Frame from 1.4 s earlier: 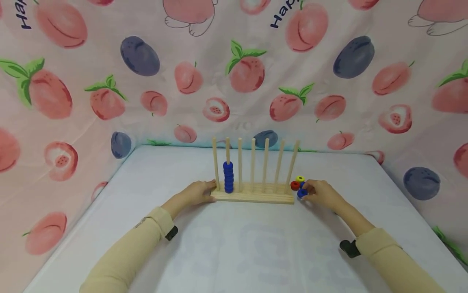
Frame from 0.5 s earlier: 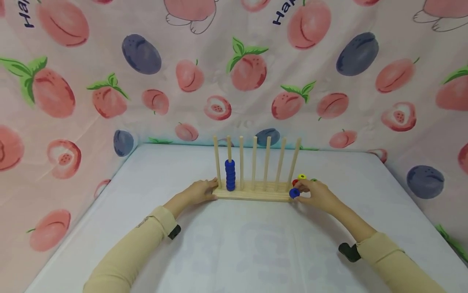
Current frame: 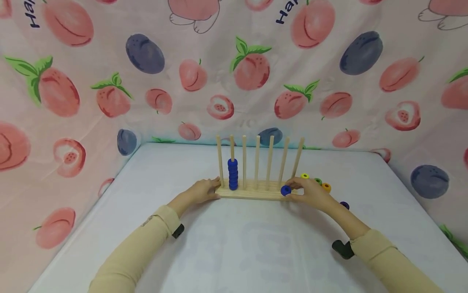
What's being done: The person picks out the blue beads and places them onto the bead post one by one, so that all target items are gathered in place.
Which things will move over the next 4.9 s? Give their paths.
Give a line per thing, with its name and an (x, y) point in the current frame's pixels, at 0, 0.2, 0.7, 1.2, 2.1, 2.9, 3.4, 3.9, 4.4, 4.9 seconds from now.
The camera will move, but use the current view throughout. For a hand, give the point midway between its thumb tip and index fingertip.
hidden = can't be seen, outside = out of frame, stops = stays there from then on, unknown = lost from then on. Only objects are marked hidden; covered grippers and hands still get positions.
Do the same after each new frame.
blue wooden bead: (286, 190) (282, 190) (276, 187) (267, 185) (249, 179) (238, 167) (237, 163) (237, 155) (236, 147) (236, 139)
right hand: (286, 192) (282, 191) (277, 189) (267, 186) (251, 180) (240, 168) (238, 164) (239, 157) (237, 148) (236, 140)

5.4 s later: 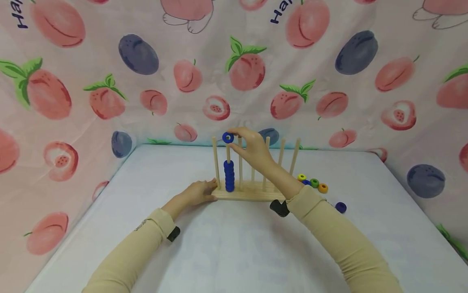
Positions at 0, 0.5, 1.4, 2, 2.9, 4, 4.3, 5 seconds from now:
blue wooden bead: (228, 138) (227, 134) (229, 158) stops
right hand: (229, 138) (227, 135) (228, 135) (232, 139) (251, 160) (293, 177) (300, 177) (307, 177)

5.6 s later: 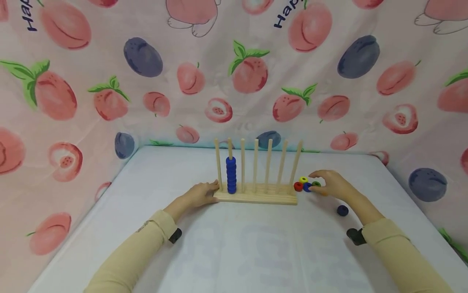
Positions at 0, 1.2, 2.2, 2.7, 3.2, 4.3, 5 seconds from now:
blue wooden bead: (307, 186) (307, 186) (306, 187) (307, 185) (308, 191) (286, 192) (266, 188)
right hand: (309, 182) (309, 187) (308, 188) (309, 188) (309, 193) (287, 193) (267, 189)

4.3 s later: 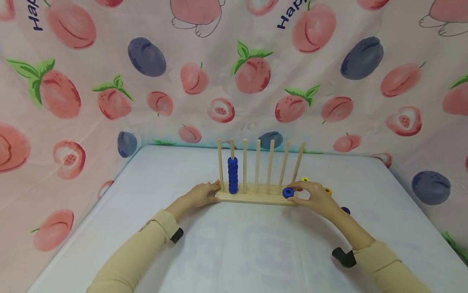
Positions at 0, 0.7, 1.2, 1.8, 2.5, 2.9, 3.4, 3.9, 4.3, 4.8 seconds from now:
blue wooden bead: (288, 193) (268, 188) (256, 185) (246, 178) (242, 164) (238, 160) (236, 151) (235, 145) (235, 141) (233, 138)
right hand: (289, 194) (269, 189) (257, 187) (247, 180) (242, 165) (238, 161) (237, 153) (235, 146) (235, 142) (233, 137)

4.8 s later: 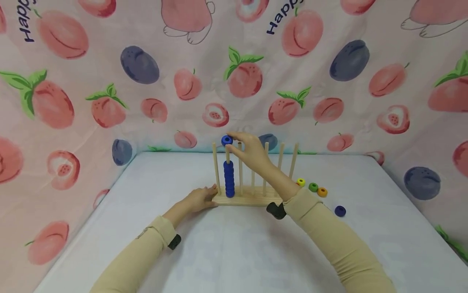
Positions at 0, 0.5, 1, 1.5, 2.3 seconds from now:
blue wooden bead: (227, 141) (227, 140) (228, 158) stops
right hand: (227, 140) (227, 139) (227, 141) (230, 142) (241, 152)

